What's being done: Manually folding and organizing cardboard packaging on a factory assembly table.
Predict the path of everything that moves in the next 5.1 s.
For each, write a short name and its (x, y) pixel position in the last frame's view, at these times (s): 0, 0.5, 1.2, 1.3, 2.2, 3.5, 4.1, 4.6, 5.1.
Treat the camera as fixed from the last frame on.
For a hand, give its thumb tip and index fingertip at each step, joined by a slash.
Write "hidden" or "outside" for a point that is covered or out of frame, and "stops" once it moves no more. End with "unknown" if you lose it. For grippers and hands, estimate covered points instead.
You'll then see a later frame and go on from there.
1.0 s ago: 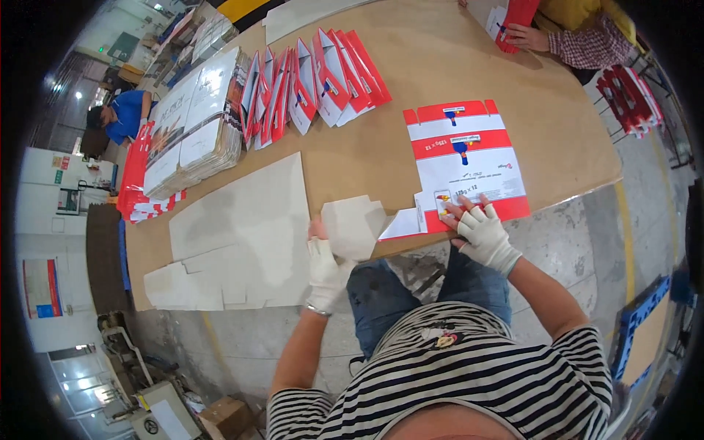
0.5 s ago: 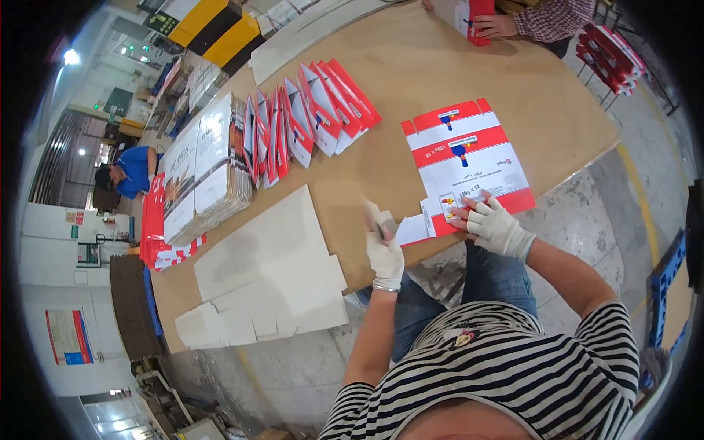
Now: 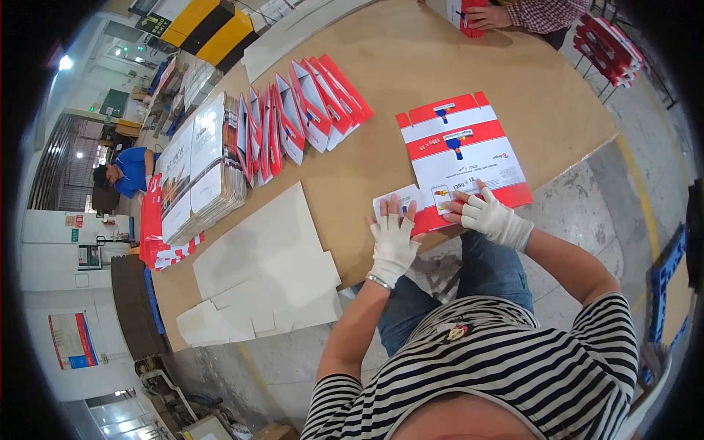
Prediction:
red and white printed carton: (462, 165) (463, 167) (480, 171) (459, 162) (356, 79) stops
red and white printed carton: (264, 258) (264, 258) (264, 258) (264, 258) (277, 253) (439, 191) (477, 185) (438, 172) (445, 182)
left hand: (423, 237)/(412, 203) (427, 239)/(415, 205) (459, 225)/(433, 202) (468, 262)/(445, 228) (349, 298)/(347, 288) (434, 248)/(431, 226) (477, 242)/(471, 205) (488, 255)/(473, 215) (396, 275)/(398, 261)
right hand: (468, 223)/(447, 214) (470, 229)/(450, 219) (486, 266)/(486, 250) (499, 239)/(499, 229) (376, 223)/(352, 203) (508, 214)/(526, 180) (477, 247)/(473, 239) (490, 215)/(484, 192) (508, 199)/(496, 180)

